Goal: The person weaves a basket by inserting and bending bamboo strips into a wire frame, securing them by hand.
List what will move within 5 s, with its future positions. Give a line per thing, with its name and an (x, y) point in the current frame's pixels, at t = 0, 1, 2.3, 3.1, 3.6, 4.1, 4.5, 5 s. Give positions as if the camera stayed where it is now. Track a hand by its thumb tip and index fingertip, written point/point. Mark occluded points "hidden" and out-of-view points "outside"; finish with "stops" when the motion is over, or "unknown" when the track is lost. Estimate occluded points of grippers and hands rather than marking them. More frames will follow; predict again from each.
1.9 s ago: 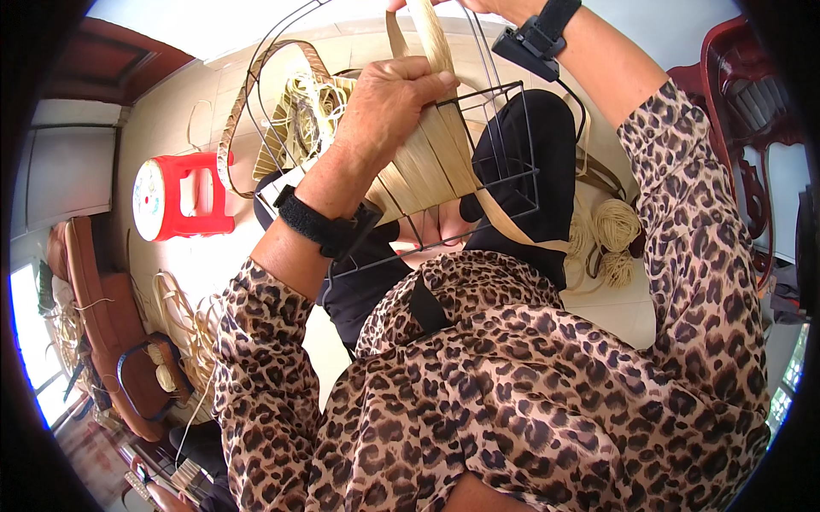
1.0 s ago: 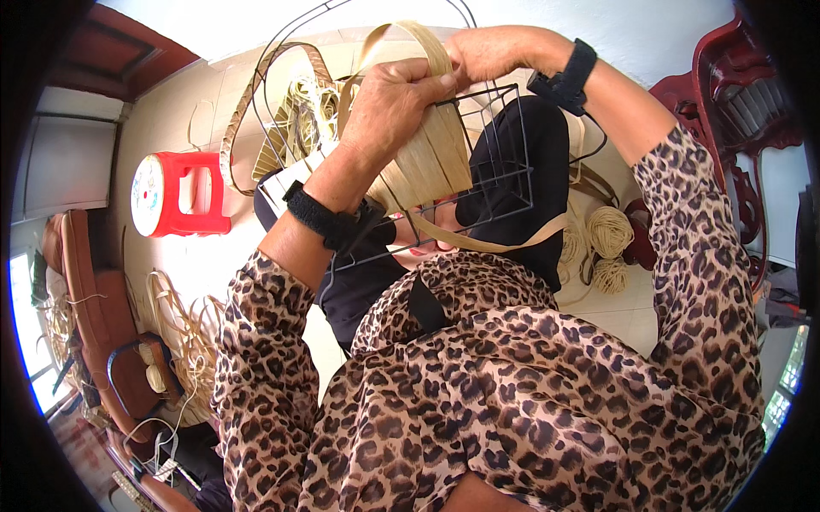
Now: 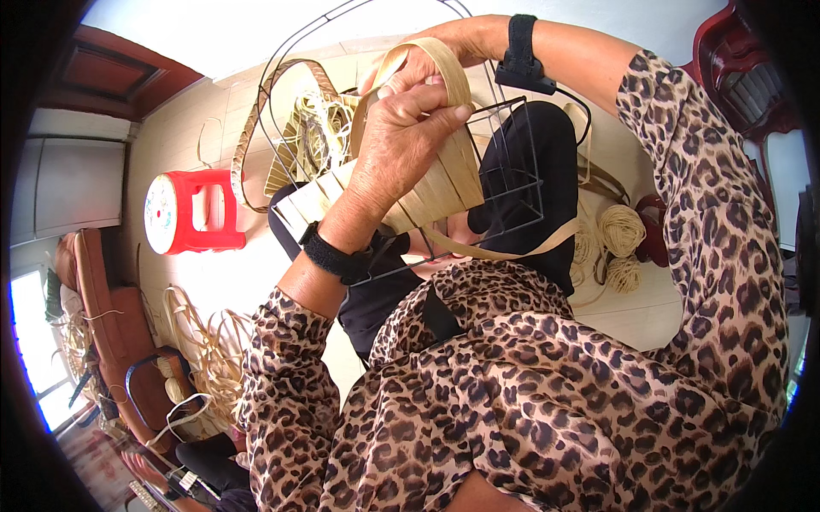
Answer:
black wire basket frame, partly woven: (425, 186) (413, 176) (417, 163) (414, 158) (427, 186) (429, 187) (428, 203) (409, 207)
long flat tan bamboo strip: (450, 70) (410, 41) (450, 56) (442, 44) (444, 61) (442, 63) (425, 111) (305, 140)
left hand: (472, 104)/(473, 99) (461, 67)/(460, 74) (417, 107)/(409, 111) (452, 75)/(446, 77) (478, 106)/(472, 106) (470, 109)/(463, 107) (455, 125)/(444, 133) (361, 148)/(358, 142)
right hand: (388, 86)/(374, 70) outside (443, 76)/(437, 65) outside/(420, 4) outside outside (479, 61)/(468, 68) (487, 79)/(477, 102)

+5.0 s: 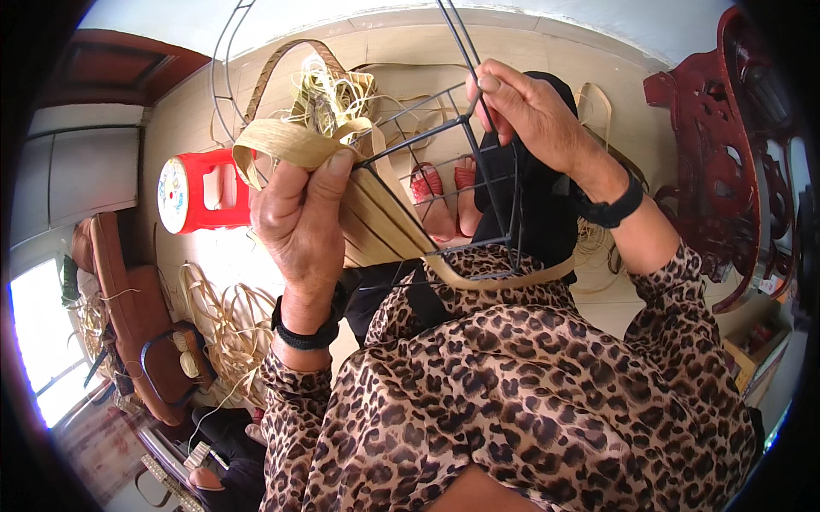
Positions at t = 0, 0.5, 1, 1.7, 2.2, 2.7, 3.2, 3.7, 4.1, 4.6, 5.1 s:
black wire basket frame, partly woven: (404, 205) (409, 220) (393, 248) (392, 235) (385, 243) (388, 207) (386, 214) (386, 216) (379, 219) (394, 216) (380, 214)
long flat tan bamboo strip: (297, 143) (340, 147) (291, 184) (325, 183) (448, 130) (482, 89) (496, 92) (505, 69) (448, 84) (434, 94) (450, 86)
left hand: (353, 148)/(350, 142) (390, 174)/(385, 162) (351, 213)/(354, 200) (380, 206)/(383, 193) (447, 185)/(448, 165) (479, 168)/(481, 155) (485, 158)/(469, 154) (478, 151)/(469, 139) (443, 143)/(441, 129) (438, 158)/(440, 143) (442, 145)/(438, 134)
right hand: (487, 70)/(482, 92) (515, 148)/(497, 177) (510, 168)/(502, 198) (458, 110)/(460, 110) (426, 203)/(415, 195) (438, 4)/outside (441, 131)/(445, 124) (434, 4)/outside (449, 90)/(445, 78) (414, 57)/(410, 48) (417, 108)/(412, 101)

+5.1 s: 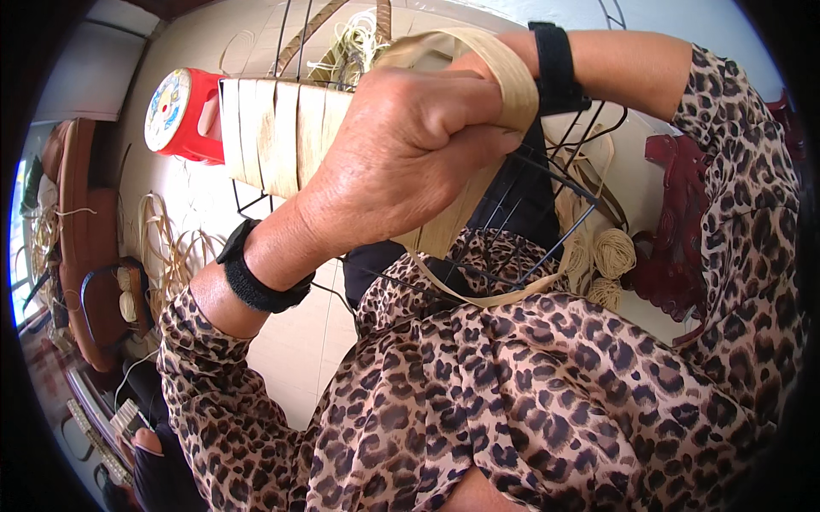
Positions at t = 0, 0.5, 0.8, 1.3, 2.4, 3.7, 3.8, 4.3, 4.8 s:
black wire basket frame, partly woven: (416, 179) (415, 185) (415, 180) (415, 181) (396, 187) (368, 208) (384, 196) (373, 217) (346, 221)
long flat tan bamboo strip: (510, 79) (534, 78) (534, 62) (512, 70) (508, 62) (343, 91) (346, 81) (282, 106) (287, 94)
left hand: (511, 127)/(509, 115) (524, 129)/(522, 121) (515, 126)/(518, 115) (496, 116)/(502, 103) (501, 115)/(470, 118) (378, 130)/(376, 121) (386, 132)/(389, 115) (337, 157)/(343, 141) (307, 142)/(316, 136)
right hand: (455, 93)/(450, 85) (444, 113)/(438, 104) (469, 35)/(464, 27) (441, 109)/(435, 100) (431, 114)/(421, 107) (427, 28)/(404, 21) outside (454, 121)/(413, 90) (531, 1)/(535, 7)

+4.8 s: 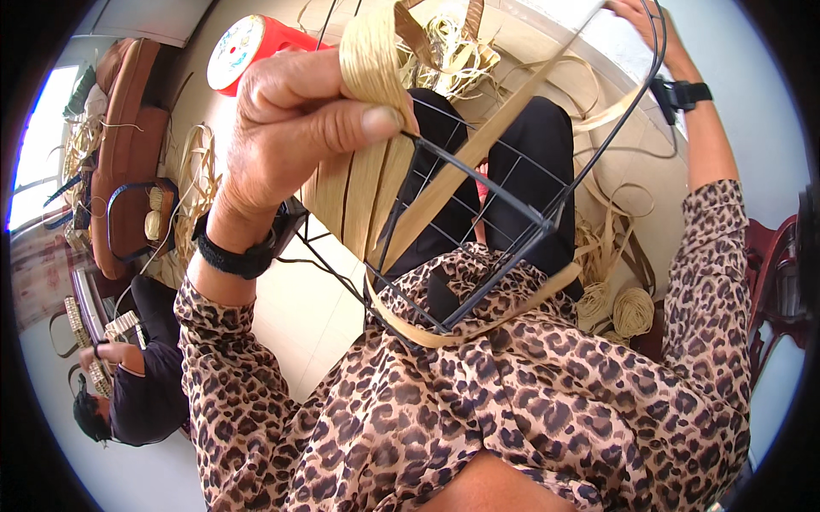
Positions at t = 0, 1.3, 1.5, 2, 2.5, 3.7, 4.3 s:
black wire basket frame, partly woven: (416, 198) (421, 219) (432, 223) (452, 234) (462, 236) (459, 222) (428, 204)
long flat tan bamboo strip: (372, 64) (426, 62) (434, 51) (483, 56) (521, 39) (486, 50) (431, 44)
left hand: (406, 118)/(407, 114) (426, 135)/(438, 100) (414, 147)/(427, 105) (474, 156)/(504, 115) (539, 122)/(533, 105) (471, 130)/(496, 94) (405, 88)/(430, 61)
right hand: (614, 43)/(616, 50) (602, 3)/(592, 10) (687, 25)/(683, 28) (579, 101)/(536, 54) (452, 110)/(431, 88) (461, 186)/(449, 186) (724, 129)/(731, 122)

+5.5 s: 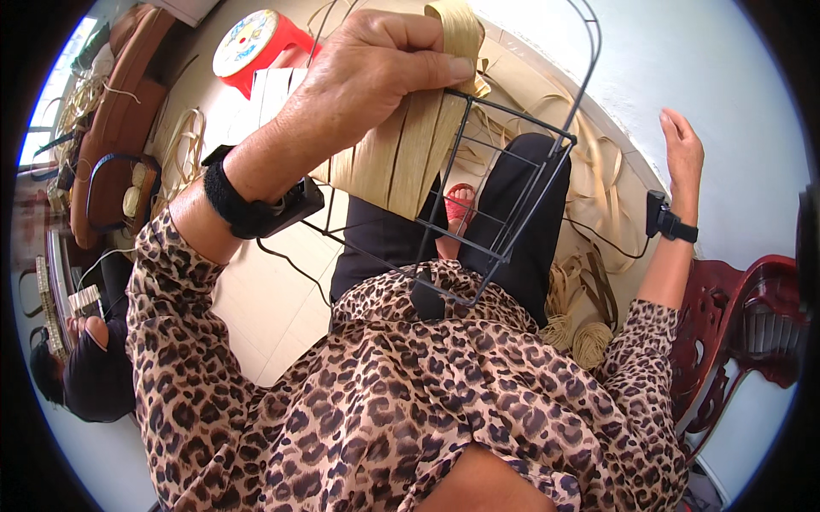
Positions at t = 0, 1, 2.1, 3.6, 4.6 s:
black wire basket frame, partly woven: (416, 166) (446, 201) (440, 199) (450, 213) (444, 200)
long flat tan bamboo strip: (461, 36) (587, 79) (573, 108) (535, 247) (553, 250)
left hand: (470, 55)/(475, 56) (493, 137)/(524, 115) (495, 141)/(515, 135) (508, 143)/(546, 142) (498, 177)/(574, 161)
right hand: (664, 106)/(667, 104) (562, 91)/(552, 96) (534, 144)/(540, 130) (513, 304)/(518, 309) (508, 297)/(510, 292)

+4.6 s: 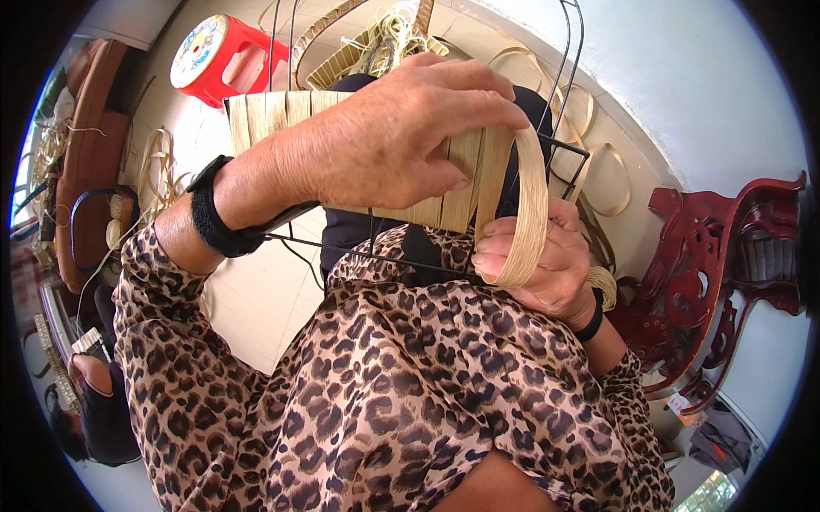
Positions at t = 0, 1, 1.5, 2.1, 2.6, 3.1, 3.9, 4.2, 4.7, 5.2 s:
black wire basket frame, partly woven: (410, 173) (398, 155) (380, 143) (397, 146) (430, 150) (450, 166) (443, 151) (438, 146) stops
long flat tan bamboo strip: (529, 205) (537, 182) (491, 158) (489, 162) (514, 169) (554, 173) (527, 164) (528, 164) (532, 161) (539, 157)
left hand: (460, 140)/(535, 112) (431, 123)/(505, 99) (432, 70)/(440, 60) (458, 77)/(437, 88) (487, 72)/(478, 93) (506, 89)/(507, 78) (471, 189)/(462, 169) (470, 194)/(478, 175) (455, 198)/(456, 169) (448, 220)/(480, 184)
right hand: (493, 255)/(493, 251) (499, 220)/(494, 213) (470, 205)/(462, 200) (474, 205)/(471, 202) (510, 227)/(506, 212) (535, 245)/(530, 229) (521, 232)/(520, 216) (518, 228)/(518, 214) (521, 230)/(528, 217) (517, 227)/(526, 214)

